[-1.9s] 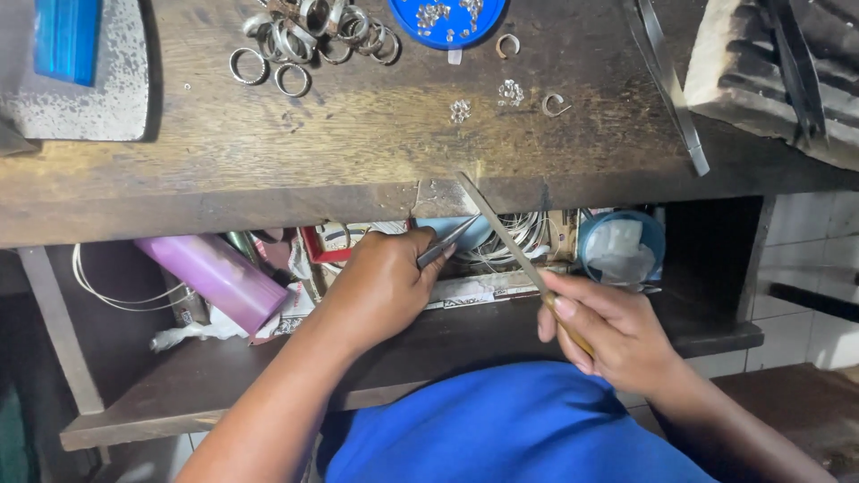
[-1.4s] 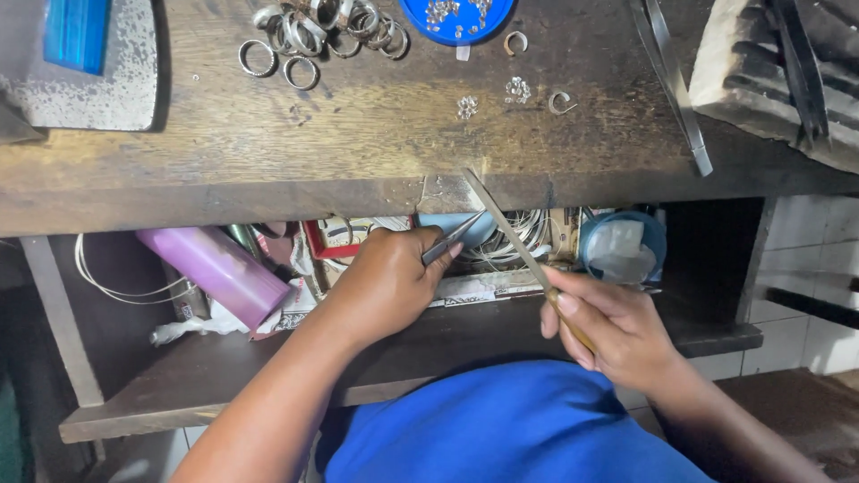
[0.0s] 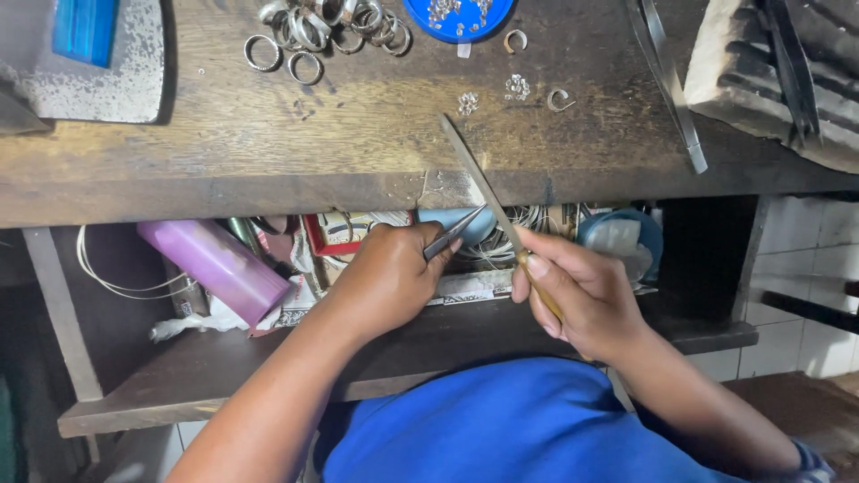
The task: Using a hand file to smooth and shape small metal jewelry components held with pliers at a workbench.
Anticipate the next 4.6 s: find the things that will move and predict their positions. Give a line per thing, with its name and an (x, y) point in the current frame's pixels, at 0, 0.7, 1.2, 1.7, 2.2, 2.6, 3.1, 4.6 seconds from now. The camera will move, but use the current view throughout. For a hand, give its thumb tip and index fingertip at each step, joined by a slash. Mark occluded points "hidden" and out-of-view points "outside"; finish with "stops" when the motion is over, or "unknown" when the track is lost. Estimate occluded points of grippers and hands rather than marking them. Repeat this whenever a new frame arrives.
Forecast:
hand file with wooden handle: (513, 237) (530, 251) (520, 249) (548, 155) (472, 186) (480, 173) (480, 165) (515, 239)
needle-nose metal pliers: (443, 241) (443, 242) (444, 242) (447, 249) (454, 275) (458, 277) (456, 275) (445, 243)
left hand: (450, 236)/(432, 274) (454, 241)/(432, 276) (452, 235)/(433, 274) (460, 246)/(435, 277) (469, 282)/(444, 287) (488, 285)/(458, 285) (483, 285)/(452, 285) (456, 242)/(436, 276)
right hand: (537, 266)/(517, 235) (565, 293)/(547, 257) (550, 287)/(529, 256) (581, 229)/(563, 185) (523, 266)/(526, 199) (520, 268)/(536, 193) (519, 270)/(535, 193) (545, 268)/(522, 236)

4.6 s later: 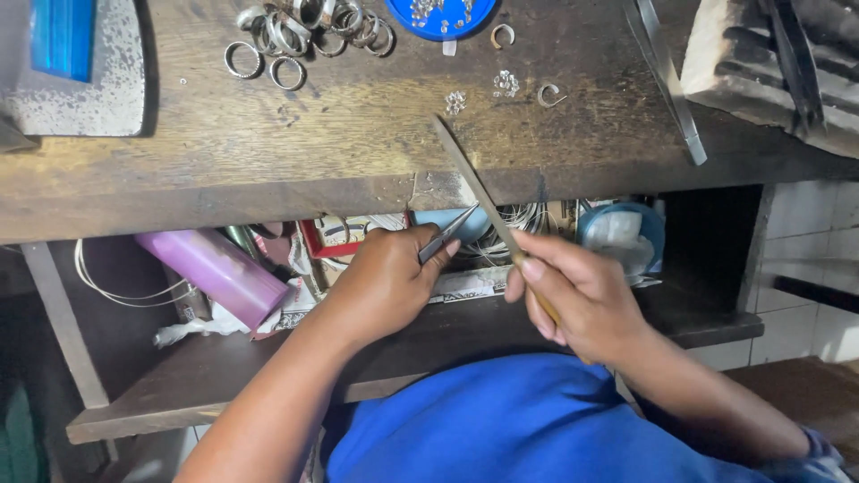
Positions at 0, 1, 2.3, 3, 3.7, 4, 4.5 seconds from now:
hand file with wooden handle: (507, 237) (478, 169) (542, 251) (523, 259) (584, 247) (498, 192) (468, 196)
needle-nose metal pliers: (438, 243) (445, 280) (433, 244) (441, 246) (437, 249) (440, 278) (443, 284)
left hand: (448, 241)/(429, 277) (467, 276)/(440, 300) (448, 246)/(422, 274) (457, 246)/(433, 277) (452, 253)/(433, 276) (456, 286)/(434, 289) (468, 294)/(436, 295)
right hand: (538, 267)/(514, 235) (512, 265)/(520, 200) (574, 289)/(552, 246) (554, 299)/(532, 261) (603, 292)/(589, 245) (524, 273)/(526, 216) (504, 268)/(519, 215)

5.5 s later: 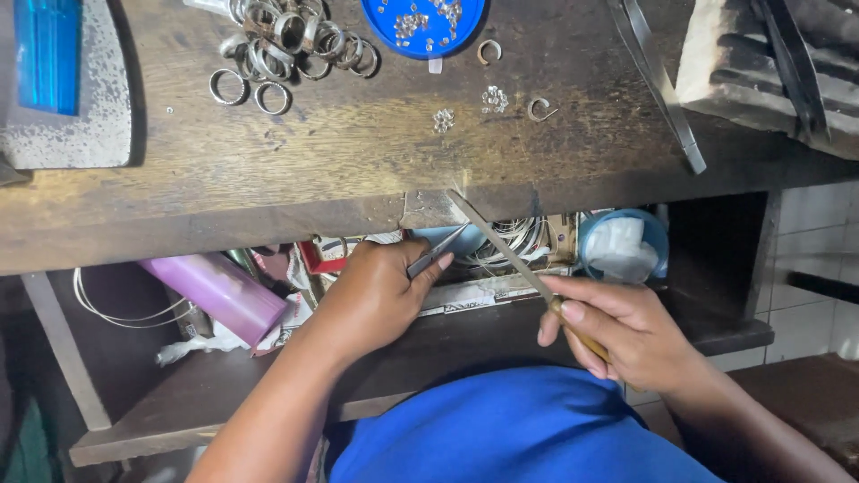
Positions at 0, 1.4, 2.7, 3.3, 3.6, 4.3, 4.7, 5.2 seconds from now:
hand file with wooden handle: (532, 278) (451, 225) (470, 183) (520, 271) (524, 265) (514, 254) (531, 153) (578, 118)
needle-nose metal pliers: (425, 260) (439, 308) (435, 288) (428, 260) (427, 263) (428, 262) (432, 270) (488, 248)
left hand: (442, 259)/(417, 296) (466, 317)/(429, 326) (456, 296)/(434, 299) (440, 262)/(422, 290) (440, 263)/(422, 290) (442, 263)/(421, 292) (454, 272)/(421, 300) (490, 273)/(476, 289)
right hand: (572, 304)/(543, 278) (501, 307)/(511, 248) (500, 283)/(525, 214) (557, 297)/(526, 269) (568, 297)/(536, 267) (561, 290)/(529, 253) (599, 244)/(580, 181) (585, 202)/(589, 113)

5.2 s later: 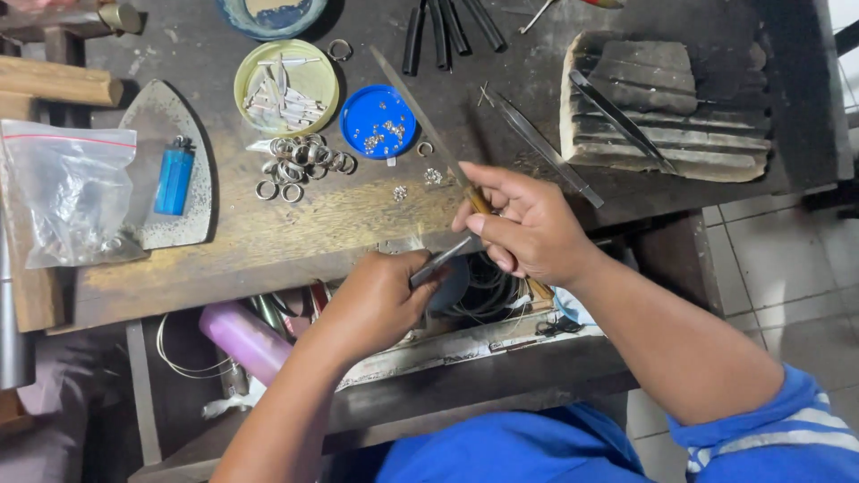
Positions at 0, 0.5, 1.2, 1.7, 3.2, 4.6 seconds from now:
hand file with wooden handle: (455, 169) (430, 170) (457, 174) (477, 144) (401, 104) (405, 120)
needle-nose metal pliers: (429, 268) (429, 278) (438, 276) (459, 311) (462, 323) (463, 323)
left hand: (433, 287)/(426, 301) (434, 288)/(432, 297) (447, 286)/(437, 293) (460, 311)/(456, 305) (451, 328)/(455, 315) (447, 331)/(454, 311)
right hand: (476, 221)/(462, 166) (471, 244)/(457, 188) (467, 235)/(464, 173) (474, 189)/(473, 139) (423, 181)/(419, 122) (447, 170)/(430, 132)

